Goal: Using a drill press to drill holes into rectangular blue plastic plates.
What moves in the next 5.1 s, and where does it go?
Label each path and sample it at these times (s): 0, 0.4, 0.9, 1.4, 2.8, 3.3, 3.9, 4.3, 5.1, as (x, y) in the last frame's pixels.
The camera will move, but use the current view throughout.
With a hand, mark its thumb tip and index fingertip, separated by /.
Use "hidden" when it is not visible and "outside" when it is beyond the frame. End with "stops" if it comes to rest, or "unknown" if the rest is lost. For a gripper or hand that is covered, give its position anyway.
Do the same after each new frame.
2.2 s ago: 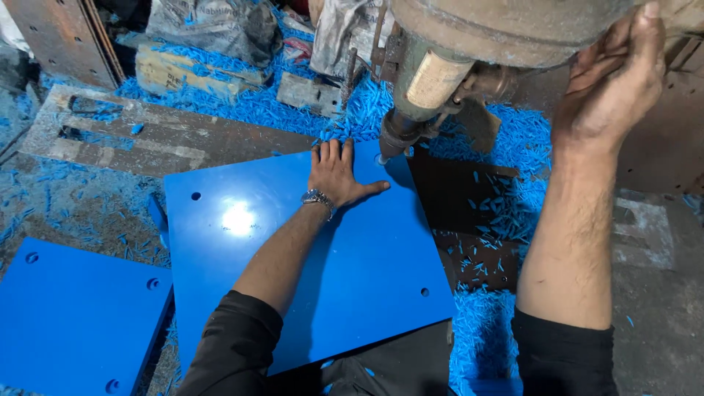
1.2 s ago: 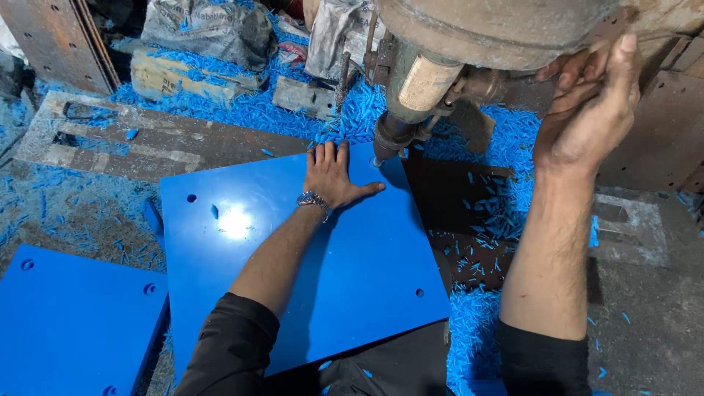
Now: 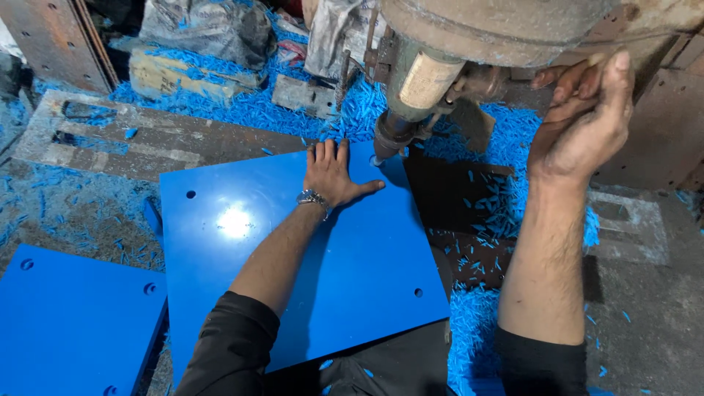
drill press feed lever: (515, 80) (513, 77) (512, 85) (515, 86) (514, 92) stops
right hand: (631, 65)/(590, 97) (626, 67)/(585, 88) (620, 79)/(577, 103) (612, 85)/(575, 118) (602, 96)/(566, 126) (596, 105)/(554, 131) (590, 116)/(555, 142) (583, 121)/(560, 138) (559, 140)/(560, 142)

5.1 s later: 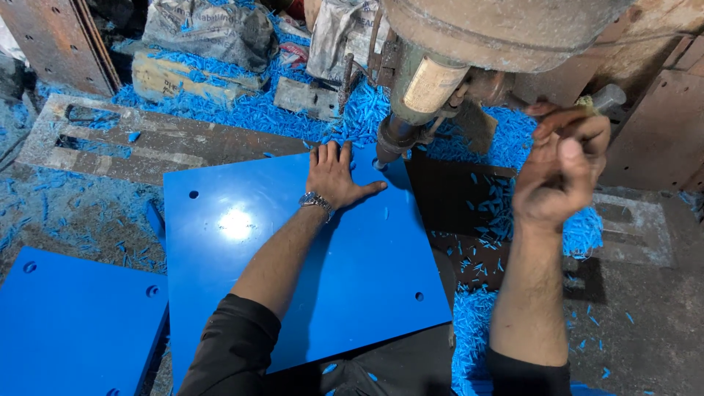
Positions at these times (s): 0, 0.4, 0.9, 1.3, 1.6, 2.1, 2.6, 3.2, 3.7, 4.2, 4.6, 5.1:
blue plastic plate with corner holes: (298, 254) (299, 255) (301, 255) (298, 254) (299, 255) (297, 255) (301, 258) (304, 251) (305, 249) (228, 251) (224, 252) (242, 301)
drill press feed lever: (514, 101) (512, 105) (511, 106) (510, 107) (510, 108) (514, 114) (503, 108) (500, 88) stops
left hand: (384, 189)/(345, 140) (384, 189)/(345, 140) (384, 189)/(346, 140) (384, 190)/(346, 140) (384, 191)/(346, 141) (385, 193)/(347, 141) (389, 195)/(350, 144) (427, 238)/(403, 198) (324, 379)/(341, 317) (111, 316)/(87, 307) (126, 275)/(128, 285) (122, 325)/(134, 316)
right hand: (564, 148)/(564, 149) (555, 155)/(553, 160) (557, 162)/(553, 161) (550, 171)/(548, 172) (546, 168)/(546, 170) (551, 176)/(548, 173) (508, 89)/(495, 86) (504, 235)/(497, 237) (424, 283)/(446, 283) (331, 395)/(323, 376) (359, 313)/(351, 277) (382, 377)/(372, 347)

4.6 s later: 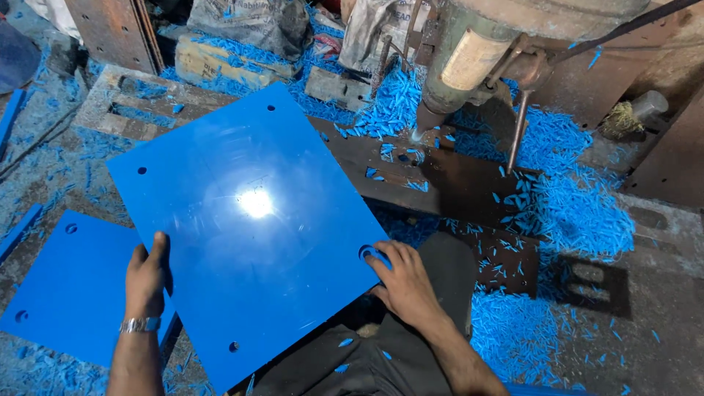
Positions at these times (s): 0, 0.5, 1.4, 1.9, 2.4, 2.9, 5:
blue plastic plate with corner holes: (251, 222) (262, 271) (346, 249) (346, 249) (349, 250) (350, 246) (352, 244)
left hand: (162, 236)/(162, 247) (153, 284)/(164, 277) (259, 212)/(257, 221) (261, 211)/(260, 218) (313, 187)/(291, 161) (397, 167)/(369, 119) (400, 173)/(368, 120)
right hand: (373, 292)/(368, 256) (390, 356)/(383, 326) (424, 365)/(438, 337) (422, 359)/(436, 347) (454, 328)/(455, 314) outside outside

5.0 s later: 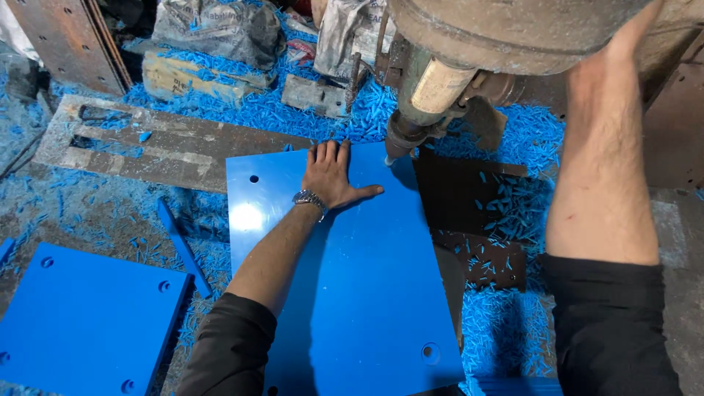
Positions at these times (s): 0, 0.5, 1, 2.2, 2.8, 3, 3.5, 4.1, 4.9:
right hand: outside outside outside outside (675, 13)/(642, 36) (678, 7)/(639, 41) (668, 25)/(630, 53) (678, 33)/(631, 69) (674, 46)/(625, 61)

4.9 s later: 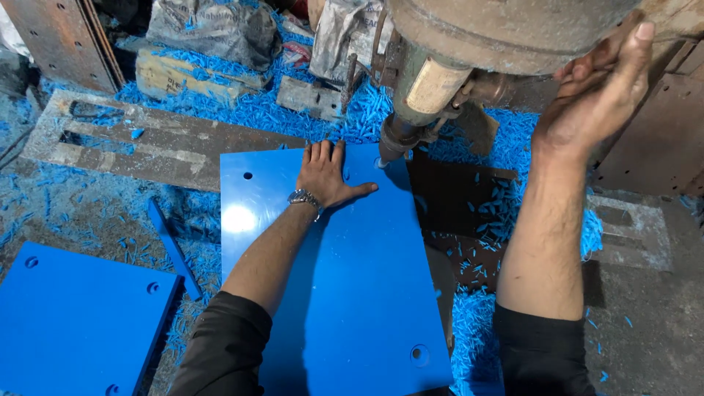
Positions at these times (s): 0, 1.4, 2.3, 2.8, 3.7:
right hand: (648, 46)/(604, 60) (649, 59)/(607, 87) (642, 79)/(591, 114) (638, 82)/(587, 117) (629, 91)/(582, 127)

